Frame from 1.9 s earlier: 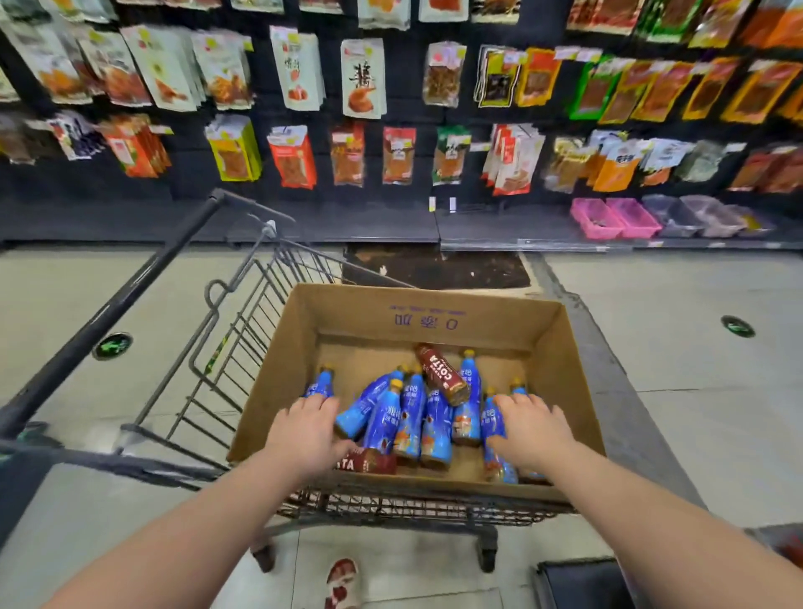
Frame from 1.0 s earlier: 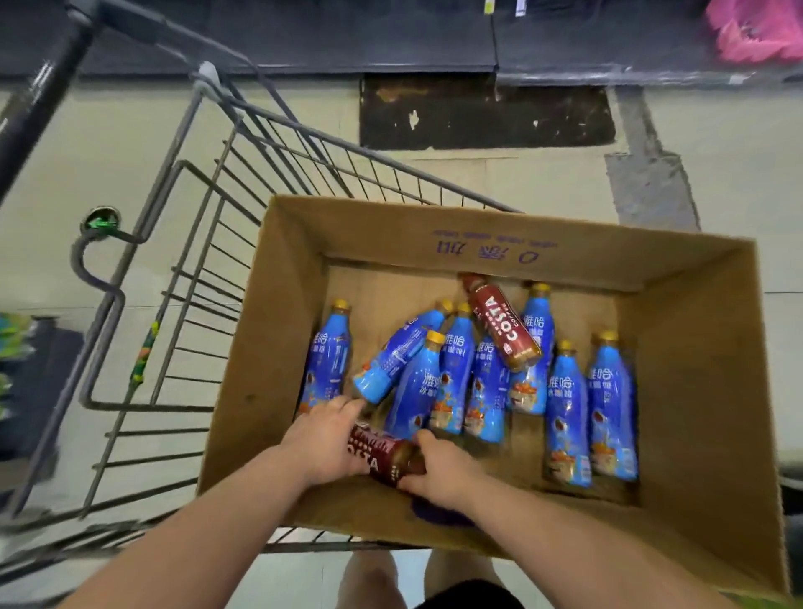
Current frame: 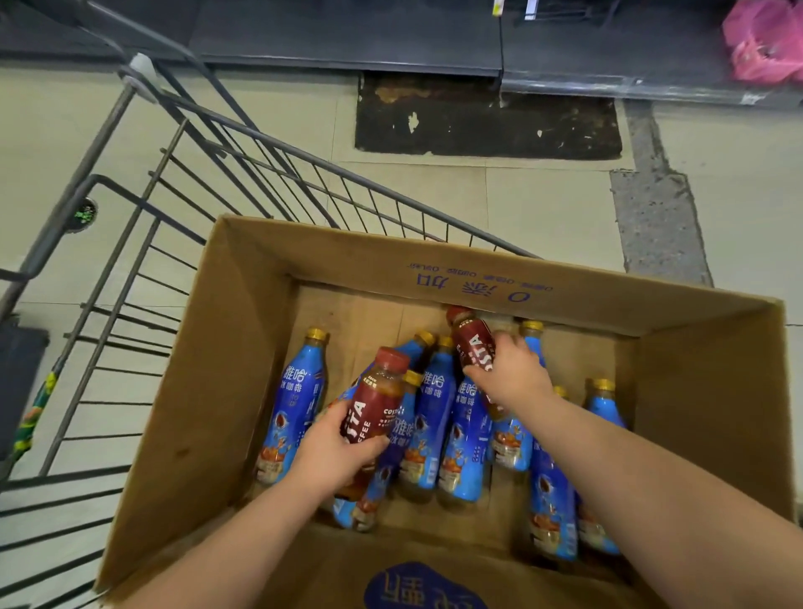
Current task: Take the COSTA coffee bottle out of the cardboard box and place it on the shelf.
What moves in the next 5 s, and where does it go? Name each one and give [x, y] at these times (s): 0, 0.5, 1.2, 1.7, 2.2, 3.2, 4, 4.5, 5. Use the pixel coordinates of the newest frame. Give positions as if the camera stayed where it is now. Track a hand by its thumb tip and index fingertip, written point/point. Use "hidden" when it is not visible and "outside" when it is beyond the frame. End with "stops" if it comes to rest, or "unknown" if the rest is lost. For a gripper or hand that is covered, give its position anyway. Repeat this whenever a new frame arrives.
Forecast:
red COSTA coffee bottle: [369, 421] [370, 413] [435, 391] [592, 565] outside hidden hidden hidden hidden
red COSTA coffee bottle: [479, 354] [486, 388] [547, 436] outside outside hidden hidden hidden hidden
left hand: [387, 438]/[363, 403] [392, 424]/[368, 400] [452, 417]/[429, 385] [600, 600]/[568, 549] outside unknown
right hand: [465, 366]/[491, 340] [464, 394]/[487, 371] [520, 429]/[554, 412] outside unknown

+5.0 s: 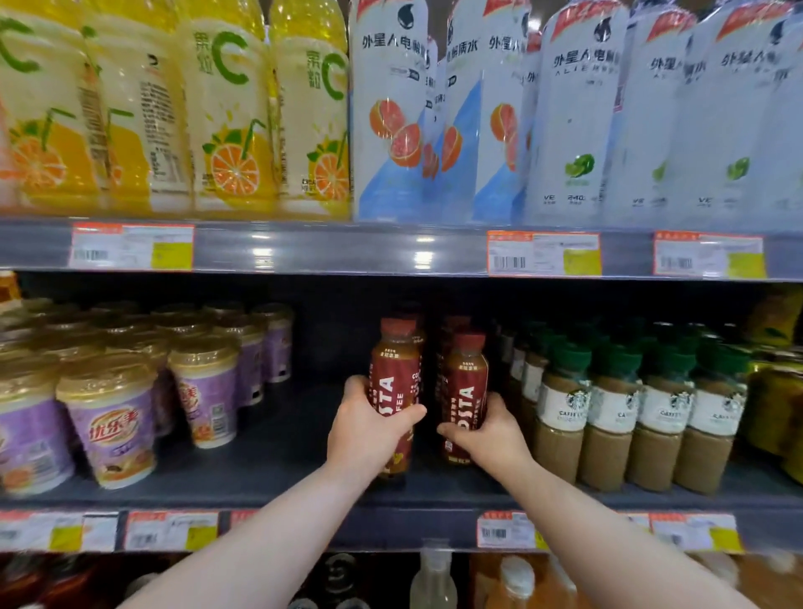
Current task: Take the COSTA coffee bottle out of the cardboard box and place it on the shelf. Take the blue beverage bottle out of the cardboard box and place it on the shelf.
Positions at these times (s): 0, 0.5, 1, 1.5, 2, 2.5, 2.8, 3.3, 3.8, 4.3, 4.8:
red COSTA coffee bottle: [394, 396] [410, 391] [411, 390] [411, 392] [413, 391] [416, 388] [416, 388] hidden hidden hidden hidden
left hand: [426, 406]/[380, 382] [441, 430]/[403, 392] [426, 434]/[403, 395] [425, 436]/[404, 402] [426, 437]/[403, 404] [371, 470]/[342, 402] [194, 583]/[151, 493] unknown
right hand: [437, 425]/[469, 395] [438, 432]/[464, 397] [437, 429]/[461, 393] [437, 432]/[460, 396] [437, 433]/[470, 383] [395, 477]/[387, 412] [223, 550]/[223, 465] unknown

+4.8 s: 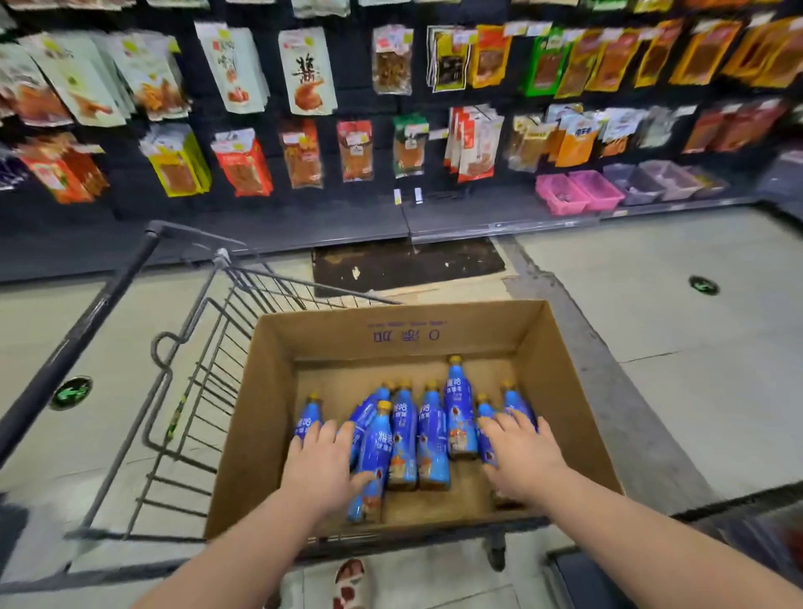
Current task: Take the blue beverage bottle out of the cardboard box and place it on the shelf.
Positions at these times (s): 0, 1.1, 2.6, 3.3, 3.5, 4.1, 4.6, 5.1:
blue beverage bottle with gold cap: [373, 461] [376, 454] [394, 386] [462, 408] [528, 499] hidden hidden hidden
blue beverage bottle with gold cap: [460, 408] [457, 399] [474, 380] [535, 492] outside hidden hidden hidden
left hand: [374, 465]/[349, 413] [389, 462]/[356, 446] [409, 396]/[386, 380] [486, 425]/[470, 384] [557, 523]/[541, 464] unknown
right hand: [480, 458]/[479, 410] [452, 401]/[464, 376] [457, 370]/[471, 335] [520, 454]/[566, 422] [601, 574]/[665, 551] unknown

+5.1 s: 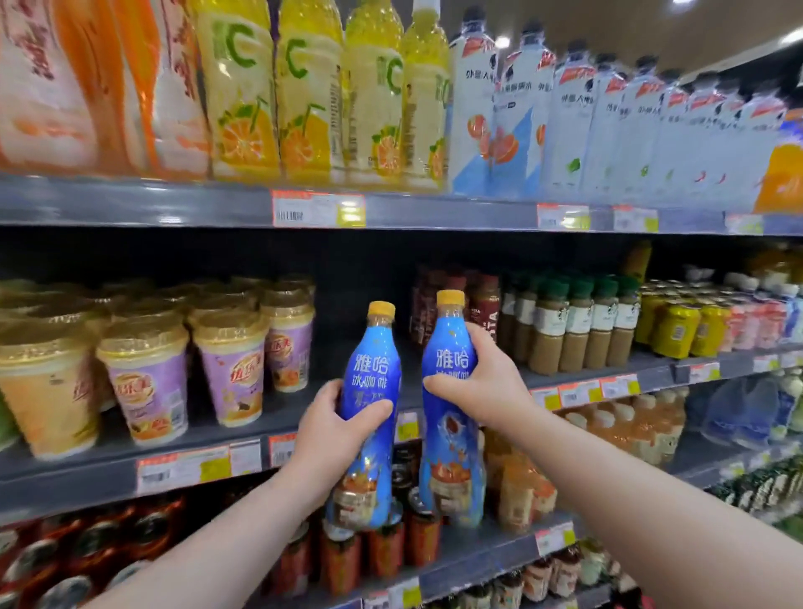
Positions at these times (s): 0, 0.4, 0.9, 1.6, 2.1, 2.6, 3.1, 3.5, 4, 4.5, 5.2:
blue beverage bottle with gold cap: [369, 417] [339, 358] [339, 341] [357, 331] [351, 311] [346, 309] [345, 309] [344, 308] [350, 299] [350, 299] hidden
blue beverage bottle with gold cap: [449, 407] [404, 342] [384, 312] [383, 305] [381, 305] [380, 306] [379, 306] [378, 305] [381, 296] [381, 296] hidden
left hand: [395, 404]/[367, 390] [356, 343]/[338, 333] [353, 328]/[336, 320] [374, 316]/[350, 310] [368, 311]/[343, 293] [363, 333]/[340, 315] [359, 332]/[336, 315] [359, 333]/[334, 318] [368, 357]/[348, 317] [347, 405]/[320, 364] unknown
right hand: [423, 381]/[440, 340] [381, 317]/[411, 291] [369, 306]/[391, 272] [377, 331]/[389, 310] [377, 332]/[389, 313] [378, 333]/[388, 313] [378, 334]/[388, 316] [377, 335]/[388, 316] [373, 360]/[365, 317] [344, 406]/[323, 361] unknown

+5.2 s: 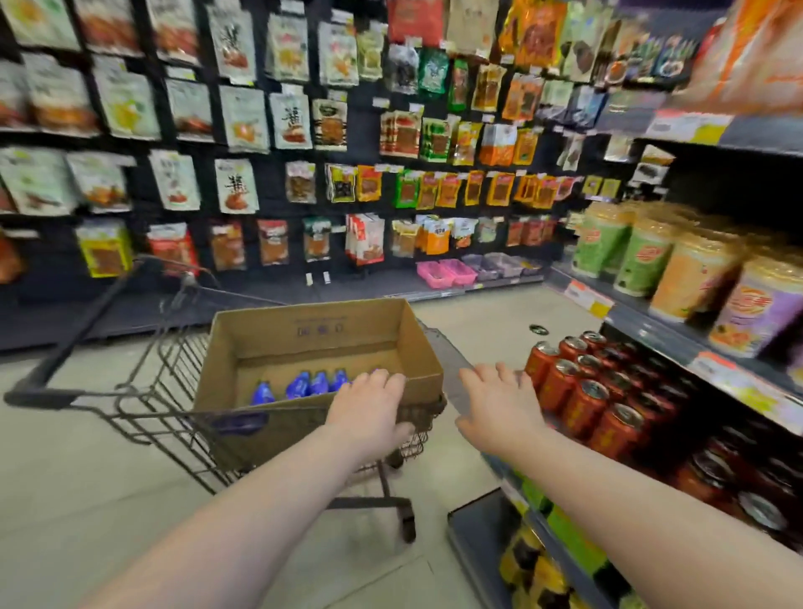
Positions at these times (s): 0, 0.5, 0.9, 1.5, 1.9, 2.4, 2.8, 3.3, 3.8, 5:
blue beverage bottle with gold cap: [297, 388] [297, 388] [297, 388] [297, 388] [297, 388] [295, 398] [292, 409] [298, 394] [310, 348] [498, 448]
blue beverage bottle with gold cap: hidden hidden hidden [379, 389] [379, 389] [380, 391] [383, 402] [374, 382] [365, 343] [555, 502]
left hand: [415, 419]/[402, 373] [305, 383]/[286, 351] [323, 359]/[308, 341] [320, 359]/[314, 346] [307, 378]/[296, 368] [306, 396]/[288, 387] [306, 406]/[284, 400] [310, 389]/[291, 383] [320, 341]/[306, 332] [513, 461]/[508, 419]
right hand: [456, 409]/[458, 365] [349, 362]/[343, 335] [373, 344]/[370, 326] [376, 349]/[380, 335] [372, 374]/[382, 366] [367, 387]/[386, 380] [367, 399]/[389, 393] [360, 379]/[377, 371] [351, 341]/[368, 333] [529, 479]/[572, 477]

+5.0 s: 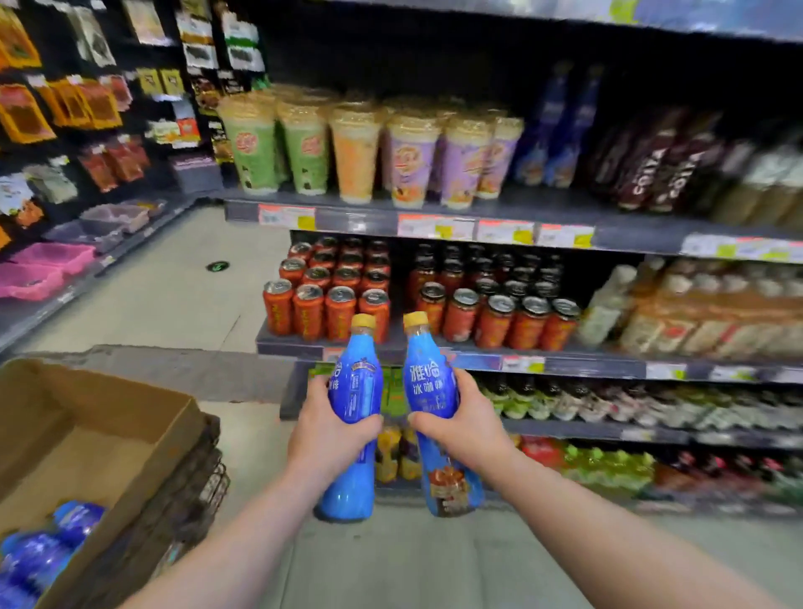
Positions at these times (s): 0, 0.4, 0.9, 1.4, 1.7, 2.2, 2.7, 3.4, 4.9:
blue beverage bottle with gold cap: [354, 418] [524, 409] [574, 275] [546, 180] [540, 157] [570, 141] [565, 137] [554, 138] [564, 125]
blue beverage bottle with gold cap: [435, 414] [626, 418] [654, 277] [616, 155] [601, 141] [594, 142] [596, 141] [594, 136] [597, 128]
left hand: [381, 417]/[343, 386] [542, 411]/[504, 365] [592, 284]/[563, 246] [564, 187]/[536, 152] [553, 168]/[534, 139] [580, 155]/[554, 123] [582, 150]/[539, 107] [558, 175]/[539, 159] [565, 200]/[559, 162]
right hand: [409, 419]/[430, 384] [583, 411]/[612, 377] [619, 271]/[657, 243] [590, 154]/[621, 140] [581, 141]/[610, 129] [565, 171]/[595, 149] [569, 171]/[589, 153] [567, 171]/[585, 152] [571, 198]/[585, 166]

